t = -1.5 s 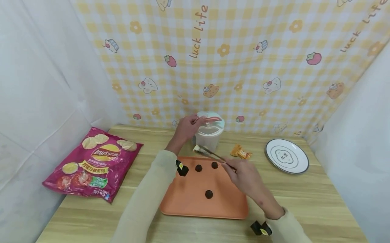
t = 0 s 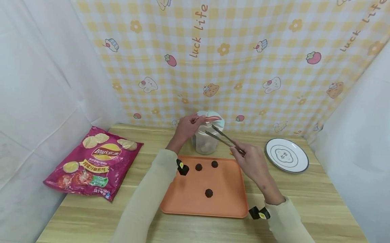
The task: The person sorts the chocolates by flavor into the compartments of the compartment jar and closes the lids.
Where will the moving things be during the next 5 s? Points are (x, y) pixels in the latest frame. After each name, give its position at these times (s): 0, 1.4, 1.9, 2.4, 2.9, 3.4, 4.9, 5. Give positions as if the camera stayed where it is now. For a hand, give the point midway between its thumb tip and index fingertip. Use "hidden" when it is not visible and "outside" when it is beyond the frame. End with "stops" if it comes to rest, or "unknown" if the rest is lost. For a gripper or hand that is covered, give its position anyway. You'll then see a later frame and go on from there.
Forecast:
metal tongs: (226, 140) (236, 169) (238, 179) stops
right hand: (229, 144) (243, 174) (247, 183) (247, 185) (248, 185) (247, 184) (217, 114) (216, 115)

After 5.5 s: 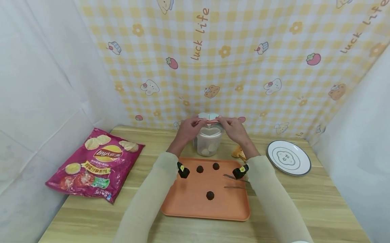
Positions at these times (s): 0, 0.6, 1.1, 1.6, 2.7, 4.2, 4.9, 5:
left hand: (203, 123) (205, 127) (205, 129) (205, 131) (204, 128) (202, 127) (207, 131) (207, 131)
right hand: (215, 119) (215, 125) (215, 127) (215, 128) (218, 126) (217, 132) stops

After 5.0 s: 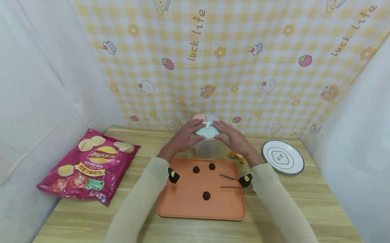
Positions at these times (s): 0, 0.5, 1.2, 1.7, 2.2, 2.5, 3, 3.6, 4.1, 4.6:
left hand: (203, 131) (203, 132) (203, 128) (200, 121) stops
right hand: (212, 131) (213, 131) (213, 126) (216, 126) (215, 124) (215, 123) (228, 130) (236, 166) (244, 182) (245, 187)

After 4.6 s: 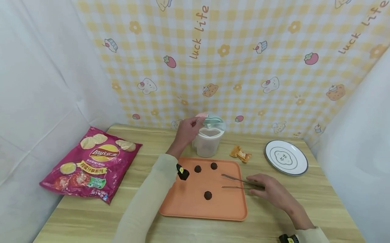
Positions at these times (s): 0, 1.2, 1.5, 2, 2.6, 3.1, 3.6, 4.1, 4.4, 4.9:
metal tongs: (240, 184) (235, 186) (232, 190) (229, 194) (229, 194) (229, 191) (234, 160) (232, 140) stops
round dark chocolate: (208, 195) (208, 195) (208, 195) (208, 195) (208, 194) (208, 189) (212, 151) (213, 129) (211, 130) hidden
right hand: (247, 187) (241, 191) (237, 194) (233, 198) (234, 197) (234, 194) (239, 165) (236, 146) stops

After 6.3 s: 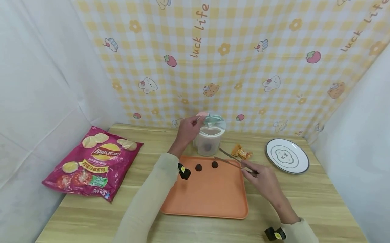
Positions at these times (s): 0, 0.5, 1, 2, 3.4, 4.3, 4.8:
metal tongs: (236, 163) (233, 169) (231, 170) (234, 167) (230, 140) (230, 141) (224, 159)
round dark chocolate: (215, 165) (215, 165) (215, 164) (215, 159) (212, 131) hidden hidden
right hand: (239, 168) (237, 174) (235, 175) (238, 172) (234, 145) (234, 146) (228, 164)

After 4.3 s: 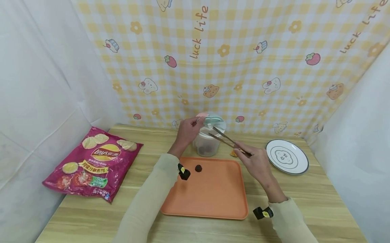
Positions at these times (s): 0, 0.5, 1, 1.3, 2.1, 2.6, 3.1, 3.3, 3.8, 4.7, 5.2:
metal tongs: (230, 142) (224, 160) (216, 172) (214, 172) (214, 173) (215, 173) (220, 163) (224, 157) (230, 143) stops
round dark chocolate: (198, 168) (198, 168) (198, 168) (198, 168) (198, 168) (198, 168) (201, 154) (204, 146) (212, 132) (210, 132) hidden
right hand: (233, 147) (228, 165) (219, 176) (217, 176) (217, 177) (218, 176) (224, 168) (228, 162) (235, 148) (232, 146) (232, 146)

